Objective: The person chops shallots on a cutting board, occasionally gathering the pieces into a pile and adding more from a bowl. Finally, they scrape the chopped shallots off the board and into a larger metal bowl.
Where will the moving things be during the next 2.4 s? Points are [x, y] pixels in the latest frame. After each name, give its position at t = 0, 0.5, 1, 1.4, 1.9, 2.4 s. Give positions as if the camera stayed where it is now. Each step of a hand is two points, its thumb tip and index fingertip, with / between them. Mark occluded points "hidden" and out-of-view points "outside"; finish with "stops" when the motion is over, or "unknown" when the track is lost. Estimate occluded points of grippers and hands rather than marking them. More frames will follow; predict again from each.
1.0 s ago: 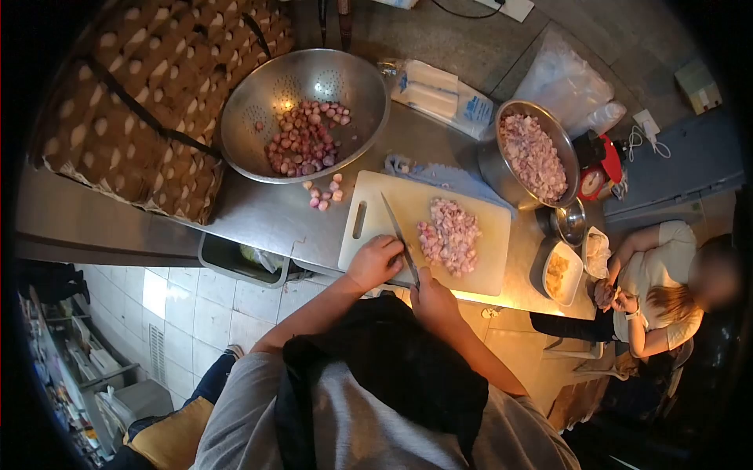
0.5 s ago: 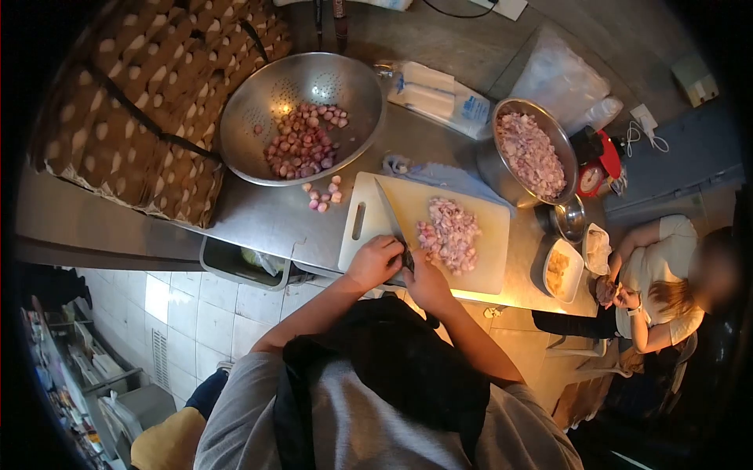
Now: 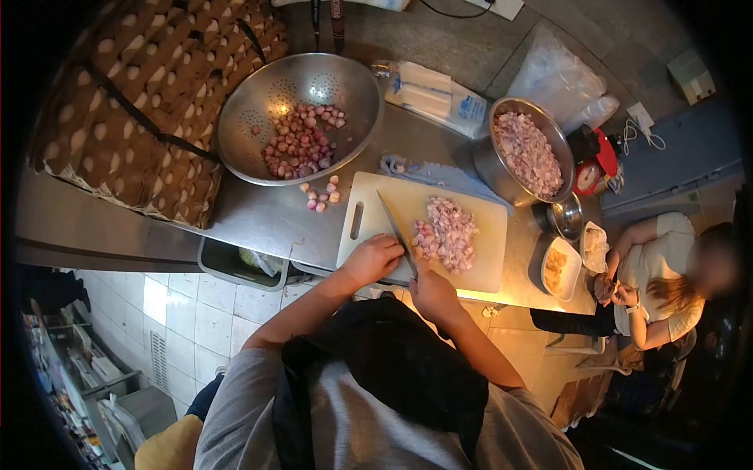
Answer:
kitchen knife with black handle: [401, 233] [397, 225] [466, 213] [475, 208] [456, 229] hidden
small bunch of sliced shallot: [406, 253] [406, 251] [423, 245] [423, 245] hidden hidden
left hand: [395, 261]/[399, 253] [392, 263]/[397, 255] [384, 264]/[387, 254] [358, 284]/[360, 272] [293, 318]/[288, 302] [156, 366]/[136, 360]
right hand: [411, 281]/[420, 272] [404, 272]/[412, 261] [465, 254]/[476, 239] [488, 249]/[499, 236] [371, 259]/[375, 259] [165, 331]/[166, 327]

